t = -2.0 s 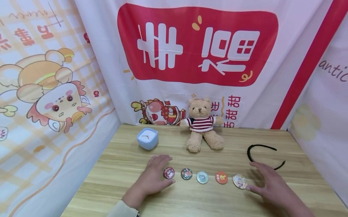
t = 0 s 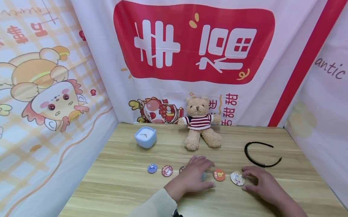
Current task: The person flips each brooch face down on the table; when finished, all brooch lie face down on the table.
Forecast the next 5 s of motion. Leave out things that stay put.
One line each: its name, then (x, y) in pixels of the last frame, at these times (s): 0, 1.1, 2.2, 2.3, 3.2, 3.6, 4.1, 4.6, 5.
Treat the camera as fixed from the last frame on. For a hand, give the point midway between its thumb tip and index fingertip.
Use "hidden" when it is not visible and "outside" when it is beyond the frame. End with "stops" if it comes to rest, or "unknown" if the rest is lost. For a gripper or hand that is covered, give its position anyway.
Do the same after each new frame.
left hand: (212, 174) (229, 178) (232, 179) (232, 179) (233, 174) (234, 173) (235, 171) (238, 174) (238, 178)
right hand: (237, 181) (238, 182) (238, 183) (238, 183) (240, 175) (242, 174) (242, 178) stops

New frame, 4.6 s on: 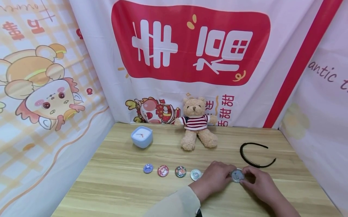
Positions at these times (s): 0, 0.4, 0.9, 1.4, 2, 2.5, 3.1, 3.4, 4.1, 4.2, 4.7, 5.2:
left hand: (233, 174) (233, 178) (233, 179) (233, 179) (220, 174) (212, 176) (211, 177) (211, 177) (211, 176) (212, 175) (212, 170) (213, 169)
right hand: (238, 177) (237, 178) (237, 179) (237, 180) (237, 181) (237, 181) (228, 176) (219, 175) (213, 177) (213, 176) (216, 171) (216, 175)

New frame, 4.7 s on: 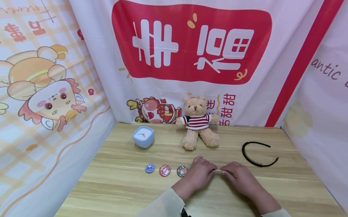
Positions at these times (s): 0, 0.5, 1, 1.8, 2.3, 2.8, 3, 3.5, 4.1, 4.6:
left hand: (214, 170) (215, 168) (216, 174) (217, 176) (217, 176) (204, 172) (198, 173) (195, 175) stops
right hand: (217, 170) (218, 174) (219, 175) (220, 175) (220, 176) (220, 176) (220, 176) (220, 177) (207, 175) (199, 176)

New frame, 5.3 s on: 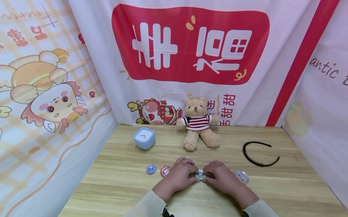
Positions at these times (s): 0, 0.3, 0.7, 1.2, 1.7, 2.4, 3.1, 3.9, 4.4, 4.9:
left hand: (197, 176) (197, 173) (198, 170) (198, 172) (198, 173) (199, 176) (186, 172) (181, 174) stops
right hand: (199, 176) (201, 173) (202, 171) (202, 171) (201, 173) (202, 177) (202, 177) (201, 176) (186, 175) (182, 176)

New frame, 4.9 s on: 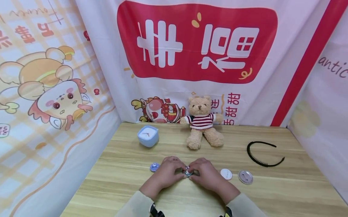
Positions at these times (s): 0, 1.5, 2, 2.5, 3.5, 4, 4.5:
left hand: (184, 172) (184, 169) (184, 172) (184, 173) (166, 171) stops
right hand: (186, 174) (187, 170) (187, 172) (187, 173) (188, 174) (186, 173) (173, 170)

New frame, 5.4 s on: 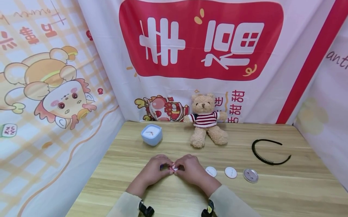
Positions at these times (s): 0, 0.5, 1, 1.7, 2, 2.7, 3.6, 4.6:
left hand: (171, 167) (170, 161) (170, 165) (171, 167) (171, 168) (160, 166) (156, 167) (157, 167)
right hand: (172, 170) (173, 163) (175, 162) (174, 167) (175, 170) (175, 170) (168, 167) (159, 168)

